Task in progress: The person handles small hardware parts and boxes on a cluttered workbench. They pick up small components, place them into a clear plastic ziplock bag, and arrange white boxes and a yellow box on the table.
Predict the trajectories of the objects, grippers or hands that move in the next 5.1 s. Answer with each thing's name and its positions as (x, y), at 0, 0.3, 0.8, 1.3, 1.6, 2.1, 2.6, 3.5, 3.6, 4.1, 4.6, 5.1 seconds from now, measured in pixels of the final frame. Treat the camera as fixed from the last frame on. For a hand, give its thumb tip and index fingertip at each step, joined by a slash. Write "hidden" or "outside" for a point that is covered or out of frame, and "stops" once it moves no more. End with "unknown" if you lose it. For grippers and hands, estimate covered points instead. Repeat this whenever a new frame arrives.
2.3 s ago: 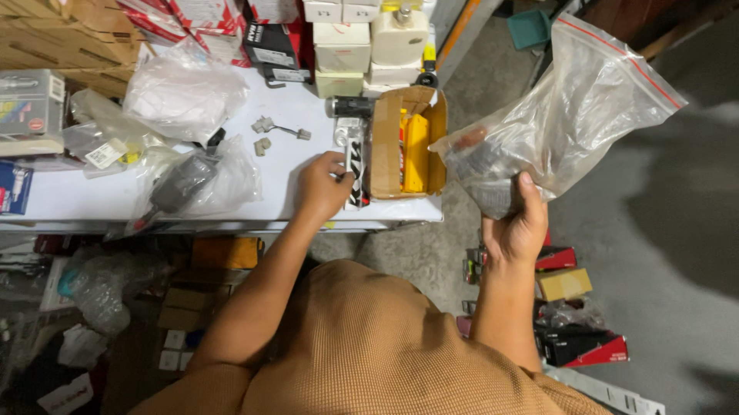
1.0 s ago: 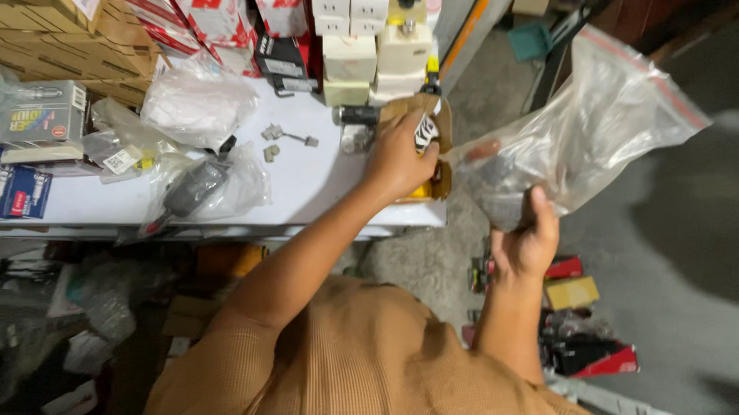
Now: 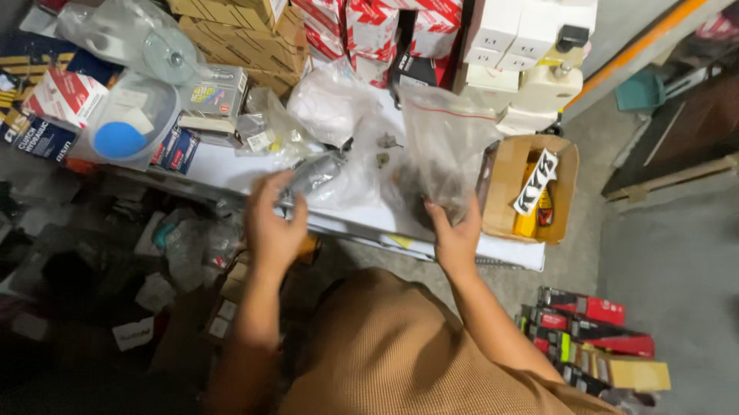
clear red-striped ziplock bag of parts: (439, 159) (433, 156) (432, 162) (454, 160) (470, 140) stops
translucent plastic bag of white packets: (330, 104) (330, 104) (322, 59) (270, 109) (363, 157) (347, 180) (372, 180) (457, 140) (465, 141) (474, 164) (482, 150) (512, 198)
left hand: (304, 197)/(296, 169) (315, 155)/(320, 119) (287, 49)/(286, 43) (307, 95)/(317, 110) (371, 113)/(388, 138) (360, 118)/(397, 151) (386, 121)/(416, 141) (340, 166)/(407, 163) (334, 175)/(403, 163) (350, 211)/(388, 162) (399, 240)/(405, 175) (431, 249)/(426, 196)
right hand: (430, 206)/(449, 183) (426, 204)/(448, 181) (426, 210)/(446, 186) (439, 206)/(495, 180) (431, 221)/(512, 179) (362, 275)/(357, 251) (406, 287)/(418, 251) (558, 61)/(578, 45) (564, 67)/(581, 56) (595, 129)/(626, 97) (454, 227)/(476, 175) (458, 237)/(471, 203)

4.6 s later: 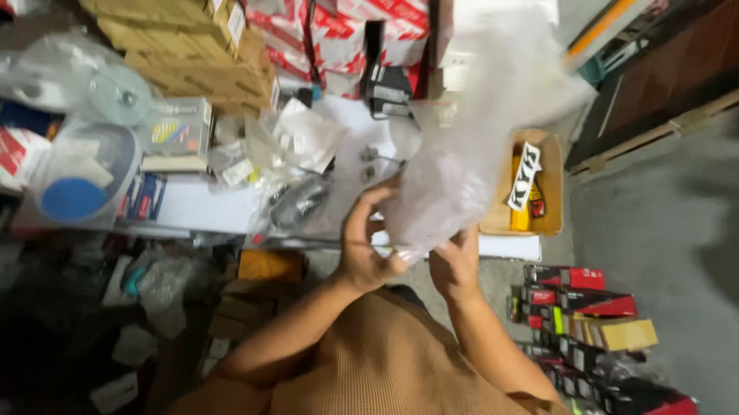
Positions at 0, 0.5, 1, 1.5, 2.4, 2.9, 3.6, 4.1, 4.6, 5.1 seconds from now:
translucent plastic bag of white packets: (468, 156) (499, 196) (436, 219) (455, 178) (486, 235) (523, 237) (568, 272) (593, 288) (615, 284) (619, 289)
flat white packet with fuses: (309, 134) (309, 134) (309, 134) (309, 134) (347, 114) (368, 103) (363, 168) (429, 181) (389, 182) (515, 148)
left hand: (404, 259)/(395, 190) (432, 260)/(417, 207) (425, 257)/(413, 183) (390, 210)/(390, 168) (330, 138)/(323, 126) (319, 83)/(332, 82) (376, 150)/(425, 155) (453, 163)/(486, 194) (375, 177)/(388, 148) (494, 170)/(489, 147)
right hand: (453, 237)/(463, 179) (454, 242)/(459, 206) (439, 222)/(445, 192) (444, 229)/(444, 196) (475, 232)/(469, 199) (512, 230)/(502, 198) (557, 259)/(542, 223) (582, 272)/(569, 236) (610, 278)/(598, 242) (614, 279)/(602, 245)

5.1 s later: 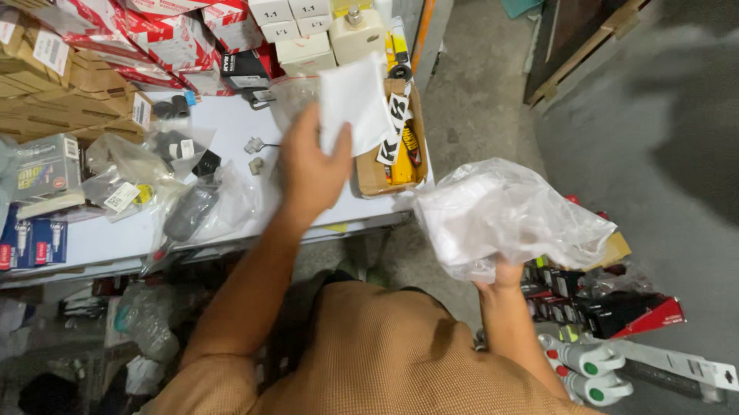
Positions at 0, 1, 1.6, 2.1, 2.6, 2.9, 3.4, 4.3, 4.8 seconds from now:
translucent plastic bag of white packets: (506, 219) (453, 233) (269, 263) (222, 255) (272, 248) (292, 245) (294, 227) (305, 221) (290, 215)
flat white packet with fuses: (353, 106) (383, 137) stops
small clear labelled bag with black part: (179, 150) (179, 150) (179, 150) (179, 150) (179, 150) (154, 139) (95, 113) (70, 147) (31, 266)
left hand: (347, 133)/(335, 111) (302, 235)/(290, 197) (255, 268)/(235, 248) (237, 261)/(214, 246) (221, 238)/(197, 207) (189, 154)/(182, 147) (47, 142)/(50, 137) (23, 178)/(22, 183) outside/(16, 213)
right hand: (495, 211)/(487, 179) (447, 245)/(424, 201) (277, 228)/(259, 205) (241, 239)/(227, 212) (276, 251)/(283, 219) (298, 250)/(307, 216) (303, 229)/(311, 192) (316, 224)/(322, 190) (300, 216)/(300, 187)

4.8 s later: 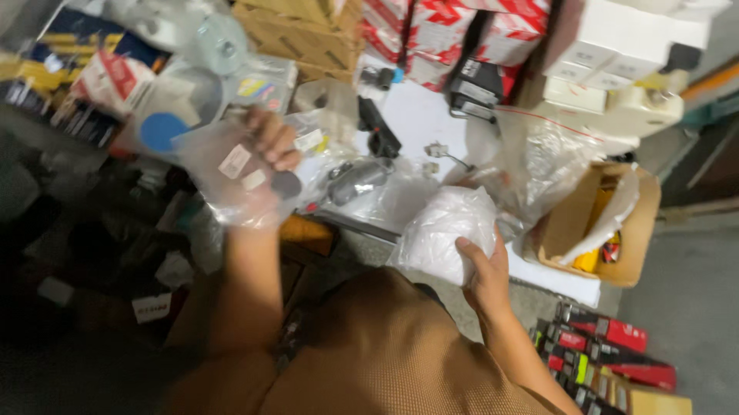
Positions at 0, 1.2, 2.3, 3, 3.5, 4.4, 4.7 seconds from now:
translucent plastic bag of white packets: (448, 234) (452, 225) (448, 238) (457, 215) stops
small clear labelled bag with black part: (237, 173) (278, 178) (427, 199) hidden hidden hidden hidden
bagged translucent plastic reservoir: (191, 29) (191, 29) (191, 29) (191, 29) (191, 29) outside outside
left hand: (243, 115)/(255, 123) (249, 174)/(246, 165) (407, 219)/(403, 205) (198, 141)/(162, 125) (196, 63)/outside (150, 18)/outside (92, 1)/outside
right hand: (463, 243)/(469, 211) (469, 232)/(476, 201) (467, 249)/(474, 209) (475, 227)/(486, 190) (474, 229)/(485, 191) (472, 229)/(480, 197) (472, 228)/(479, 196)

